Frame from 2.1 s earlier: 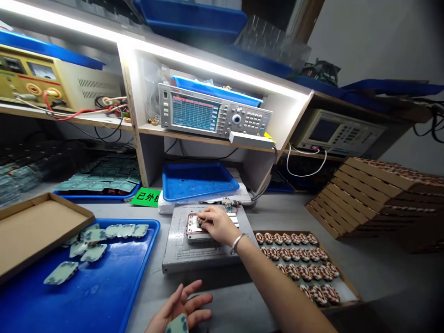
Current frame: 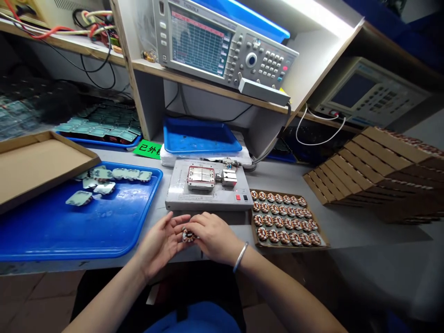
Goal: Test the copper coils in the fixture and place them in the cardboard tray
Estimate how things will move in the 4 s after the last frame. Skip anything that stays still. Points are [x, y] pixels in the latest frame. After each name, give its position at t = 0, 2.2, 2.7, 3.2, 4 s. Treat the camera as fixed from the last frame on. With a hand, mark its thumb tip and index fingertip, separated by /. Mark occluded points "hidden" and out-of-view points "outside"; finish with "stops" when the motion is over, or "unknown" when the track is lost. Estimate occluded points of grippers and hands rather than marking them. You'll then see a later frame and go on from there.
copper coil on pale green base: [189, 236] [334, 231] [324, 233] hidden hidden
right hand: [193, 240]/[186, 233] [333, 234]/[325, 225] [326, 240]/[317, 232] [309, 238]/[303, 229] [329, 241]/[321, 233]

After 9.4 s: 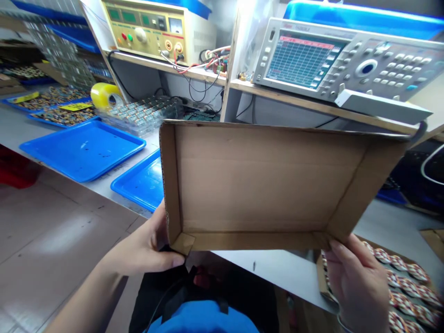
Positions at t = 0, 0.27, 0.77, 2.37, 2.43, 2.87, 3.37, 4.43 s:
empty cardboard tray: [267, 187] [259, 189] [348, 217] hidden [399, 286] stops
copper coil on pale green base: [176, 179] [176, 179] [176, 179] [176, 178] [176, 179] [222, 203] [253, 211] [268, 182]
left hand: [182, 253]/[180, 189] [190, 228]/[181, 182] [305, 234]/[290, 190] [187, 182]/[178, 173] [183, 184]/[175, 175] [217, 199]/[226, 204] [242, 219]/[257, 223] unknown
right hand: [330, 237]/[335, 224] [327, 239]/[336, 217] outside unknown

